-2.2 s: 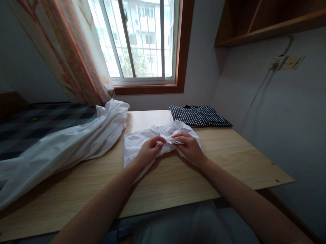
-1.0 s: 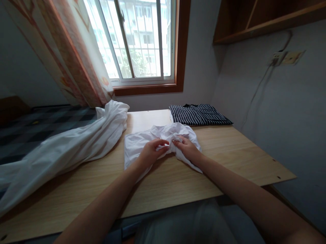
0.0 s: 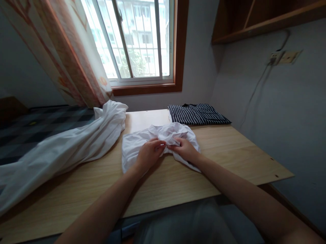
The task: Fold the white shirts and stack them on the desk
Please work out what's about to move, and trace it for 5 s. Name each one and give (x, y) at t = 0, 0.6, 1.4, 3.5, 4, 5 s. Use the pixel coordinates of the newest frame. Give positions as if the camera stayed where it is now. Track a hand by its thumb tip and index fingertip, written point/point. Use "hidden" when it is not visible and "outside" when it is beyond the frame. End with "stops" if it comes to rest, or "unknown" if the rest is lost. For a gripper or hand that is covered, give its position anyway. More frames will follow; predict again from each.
white button-up shirt: (163, 138) (164, 137) (163, 137) (166, 174) stops
left hand: (164, 146)/(167, 146) (163, 144)/(167, 144) (158, 138)/(158, 139) (130, 135)/(129, 138) (161, 151)/(161, 153) (163, 154)/(165, 154)
right hand: (167, 147)/(168, 146) (168, 145)/(168, 146) (173, 140)/(171, 139) (208, 117)/(207, 116) (173, 150)/(168, 147) (169, 150)/(170, 152)

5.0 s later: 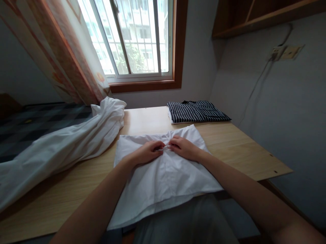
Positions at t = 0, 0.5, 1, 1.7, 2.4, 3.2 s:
white button-up shirt: (165, 169) (165, 170) (165, 170) (164, 170) (164, 139) (160, 159)
left hand: (162, 152)/(164, 151) (163, 146)/(165, 146) (166, 147)/(162, 148) (147, 137)/(143, 131) unknown
right hand: (169, 147)/(169, 149) (170, 142)/(173, 147) (169, 144)/(172, 148) (178, 131)/(186, 137) (246, 102)/(254, 104) (218, 129)/(214, 127)

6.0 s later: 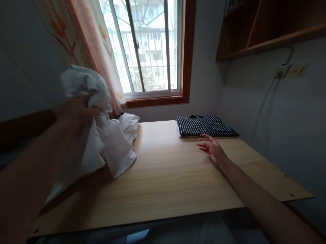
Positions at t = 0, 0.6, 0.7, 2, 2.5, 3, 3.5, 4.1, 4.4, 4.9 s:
white button-up shirt: (97, 132) (115, 151) (114, 152) (107, 149) stops
black shirt with white stripes: (205, 126) (205, 126) (205, 126) (200, 129) (180, 169) (174, 180) (175, 179) (178, 177) stops
left hand: (101, 109)/(95, 102) (119, 133)/(113, 123) (124, 129)/(120, 118) (164, 142)/(167, 138) (158, 142)/(161, 140) (170, 151)/(172, 141) (171, 148)/(175, 140) (172, 146)/(176, 144) (174, 146)/(175, 144) (175, 146)/(174, 146)
right hand: (203, 141)/(202, 135) (199, 147)/(197, 143) (199, 148)/(197, 144) (188, 131)/(187, 132) (152, 214)/(158, 210) (178, 142)/(171, 136) (178, 145)/(176, 145) stops

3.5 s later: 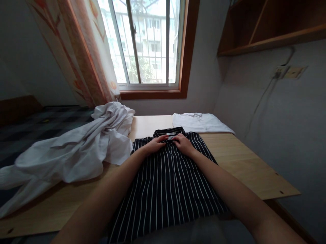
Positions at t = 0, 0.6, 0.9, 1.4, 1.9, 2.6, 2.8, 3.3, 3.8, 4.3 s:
left hand: (166, 144)/(170, 136) (168, 142)/(171, 140) (169, 142)/(170, 141) (170, 142)/(170, 143) (169, 141)/(169, 141) (173, 145)/(177, 145) (174, 146)/(175, 145) (175, 146)/(174, 146) (173, 146)/(175, 146) (170, 139)/(169, 140)
right hand: (174, 141)/(171, 141) (174, 140)/(172, 139) (174, 140)/(172, 139) (173, 140)/(171, 139) (171, 146)/(168, 139) (179, 133)/(177, 135) (179, 133)/(179, 136) (178, 133)/(178, 137) (178, 134)/(177, 137) (189, 128)/(187, 133)

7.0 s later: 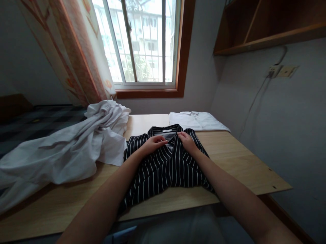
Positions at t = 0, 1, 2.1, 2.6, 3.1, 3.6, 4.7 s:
black shirt with white stripes: (166, 163) (167, 162) (168, 160) (167, 156) (164, 152) (164, 150) (167, 150)
left hand: (168, 143)/(165, 145) (176, 150)/(176, 148) (176, 148)/(171, 148) (166, 137)/(161, 138) (155, 132)/(151, 134) (163, 133)/(163, 134) (170, 143)/(169, 141)
right hand: (178, 132)/(178, 138) (190, 129)/(187, 132) (193, 128)/(190, 130) (183, 129)/(180, 127) (169, 149)/(168, 149) (172, 140)/(169, 142) (175, 138)/(176, 142)

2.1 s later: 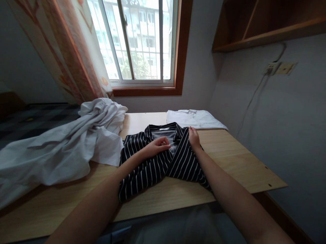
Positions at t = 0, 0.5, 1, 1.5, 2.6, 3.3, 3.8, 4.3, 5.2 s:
black shirt with white stripes: (164, 159) (163, 155) (160, 152) (160, 149) (163, 149) (164, 149) (164, 149) (163, 143) (159, 142)
left hand: (172, 147)/(167, 147) (162, 136)/(157, 137) (151, 131)/(147, 133) (158, 132)/(159, 133) (166, 142)/(166, 140) (167, 142)/(165, 141) (165, 140)/(167, 142) (155, 148)/(162, 137) unknown
right hand: (190, 126)/(187, 129) (179, 128)/(177, 126) (165, 149)/(164, 148) (168, 139)/(165, 141) (172, 137)/(173, 141) (171, 137)/(172, 141) (172, 136)/(171, 138) (182, 127)/(180, 130) (183, 128)/(179, 131)

